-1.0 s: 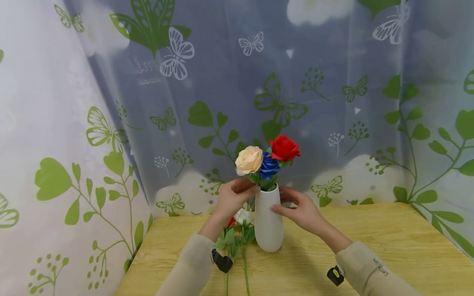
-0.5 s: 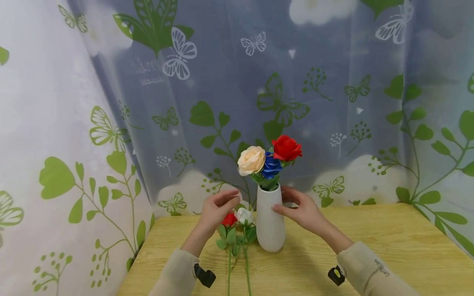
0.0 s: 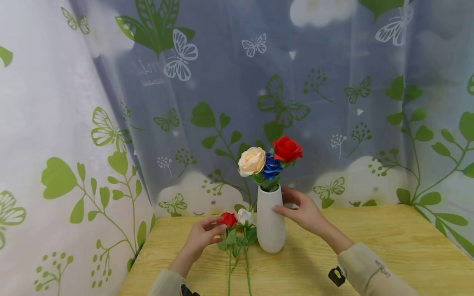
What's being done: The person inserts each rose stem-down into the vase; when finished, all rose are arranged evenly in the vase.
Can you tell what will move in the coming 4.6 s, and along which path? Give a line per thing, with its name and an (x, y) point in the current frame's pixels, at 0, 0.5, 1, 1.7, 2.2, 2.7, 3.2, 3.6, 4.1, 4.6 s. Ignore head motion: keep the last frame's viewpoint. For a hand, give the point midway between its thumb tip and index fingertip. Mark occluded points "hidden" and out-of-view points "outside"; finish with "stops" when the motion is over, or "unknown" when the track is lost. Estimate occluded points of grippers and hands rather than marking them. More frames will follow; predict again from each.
red rose: (228, 220) (228, 220) (228, 220) (226, 219) (213, 203) (181, 183) (149, 176) (140, 171) (137, 164) (153, 151)
left hand: (225, 218) (226, 238) (229, 246) (234, 249) (225, 231) (212, 209) (194, 191) (191, 178) (192, 170) (209, 165)

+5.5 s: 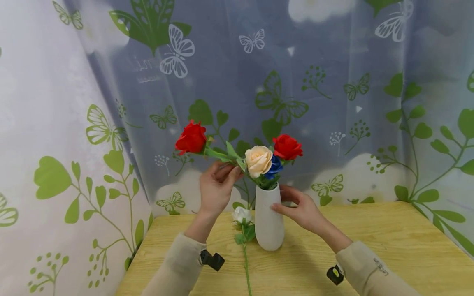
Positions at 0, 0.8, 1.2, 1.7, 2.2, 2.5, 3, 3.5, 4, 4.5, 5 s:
red rose: (192, 138) (217, 141) (220, 140) (231, 150) (231, 150) (226, 145) (233, 152) stops
left hand: (238, 167) (252, 171) (254, 170) (259, 179) (259, 180) (255, 172) (250, 186) (256, 180) (252, 186) (240, 220) (238, 238)

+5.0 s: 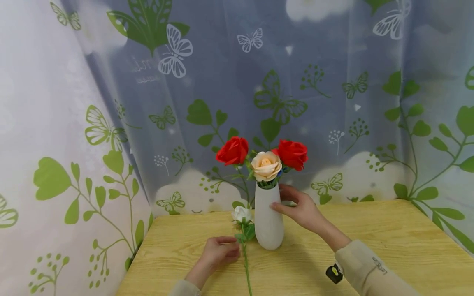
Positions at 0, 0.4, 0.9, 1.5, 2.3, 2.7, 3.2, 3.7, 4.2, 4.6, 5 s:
white rose: (242, 215) (242, 215) (242, 214) (239, 198) (170, 162) (148, 160) (137, 154) (136, 144) (159, 134) (162, 131) (155, 155)
left hand: (238, 238) (240, 241) (246, 242) (241, 228) (205, 187) (195, 176) (192, 165) (196, 157) (212, 156) (214, 156) (213, 163)

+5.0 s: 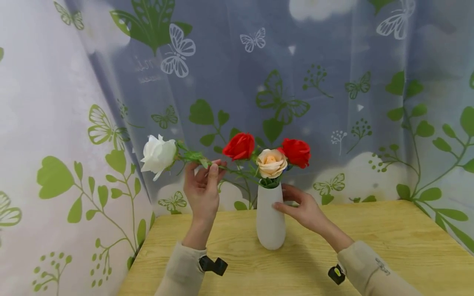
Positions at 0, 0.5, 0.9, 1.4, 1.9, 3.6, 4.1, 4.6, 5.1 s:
white rose: (159, 155) (162, 153) (151, 142) (127, 136) (168, 134) (169, 154) (241, 146) (232, 157) (222, 149)
left hand: (216, 163) (217, 161) (208, 150) (193, 145) (218, 149) (221, 157) (256, 173) (255, 179) (245, 172)

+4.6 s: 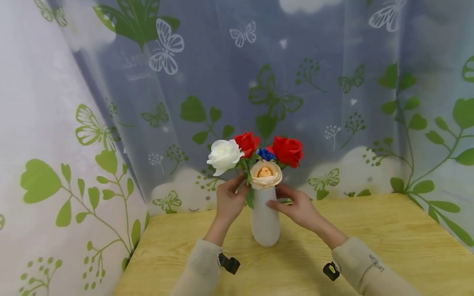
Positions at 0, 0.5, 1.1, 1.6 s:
white rose: (224, 155) (214, 148) (218, 152) hidden
left hand: (249, 177) (238, 170) (240, 169) unknown

